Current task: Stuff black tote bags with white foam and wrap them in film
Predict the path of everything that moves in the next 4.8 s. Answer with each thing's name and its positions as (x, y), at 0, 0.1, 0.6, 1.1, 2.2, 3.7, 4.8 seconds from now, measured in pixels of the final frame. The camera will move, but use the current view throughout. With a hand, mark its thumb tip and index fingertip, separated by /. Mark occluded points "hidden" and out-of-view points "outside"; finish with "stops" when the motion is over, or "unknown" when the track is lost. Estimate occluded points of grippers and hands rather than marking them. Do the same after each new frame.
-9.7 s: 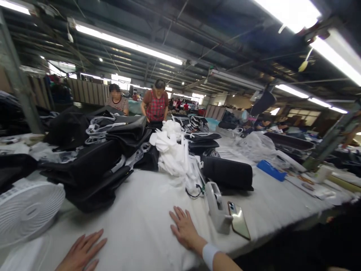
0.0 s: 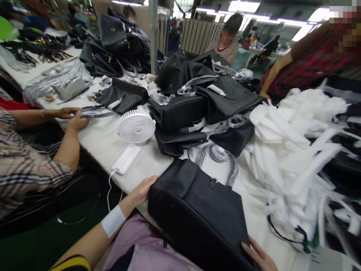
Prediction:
black tote bag: (197, 215) (197, 213) (187, 203) (188, 205) (193, 204) (208, 211) (207, 229)
left hand: (160, 177)/(163, 178) (159, 178)/(163, 179) (160, 176)/(164, 179) (169, 186)/(175, 188) (171, 188)/(174, 184) (191, 188)/(191, 180) unknown
right hand: (243, 233)/(242, 229) (242, 225)/(244, 222) (173, 183)/(174, 192) (184, 179)/(181, 172) (199, 158)/(200, 160) (177, 220)/(169, 204) (170, 241)/(179, 226)

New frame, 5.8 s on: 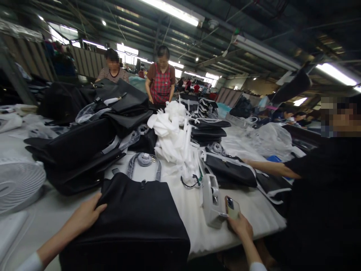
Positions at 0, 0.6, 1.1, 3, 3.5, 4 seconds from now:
black tote bag: (133, 224) (129, 225) (135, 225) hidden (122, 182) (122, 182)
light green smartphone: (233, 211) (195, 200) (188, 201) stops
left hand: (104, 201)/(105, 194) (100, 197)/(100, 195) (89, 200)/(88, 198) outside unknown
right hand: (229, 211)/(234, 215) (197, 208)/(201, 202) (200, 202)/(201, 206) unknown

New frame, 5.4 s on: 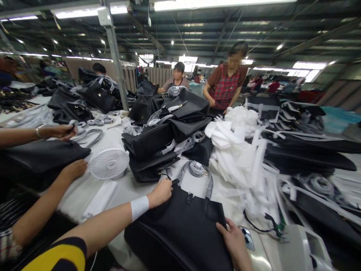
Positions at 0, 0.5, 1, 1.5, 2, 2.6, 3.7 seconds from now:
black tote bag: (180, 233) (177, 234) (184, 236) (185, 226) (189, 229) (189, 239) (174, 240)
left hand: (176, 188)/(175, 187) (169, 185)/(167, 185) (172, 183)/(168, 189) (168, 182)/(166, 188) (156, 217)/(155, 205) (142, 231)/(146, 195) (152, 212)/(145, 206)
right hand: (216, 221)/(217, 217) (213, 209)/(212, 209) (214, 204)/(213, 200) (214, 198)/(213, 202) (235, 259)/(233, 247) outside/(232, 259) (197, 252)/(200, 239)

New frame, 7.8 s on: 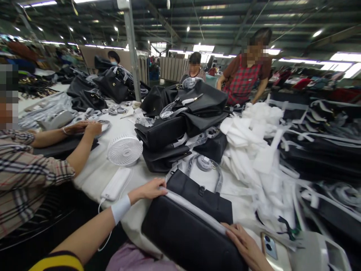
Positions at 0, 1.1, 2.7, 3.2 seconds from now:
black tote bag: (191, 222) (190, 232) (192, 203) (201, 191)
white foam strip: (195, 210) (147, 197) (158, 182) (181, 149)
left hand: (168, 192)/(166, 191) (191, 225)/(181, 218) unknown
right hand: (227, 230)/(220, 226) (238, 247)/(242, 270) (203, 224)/(200, 212) (210, 197)/(204, 186)

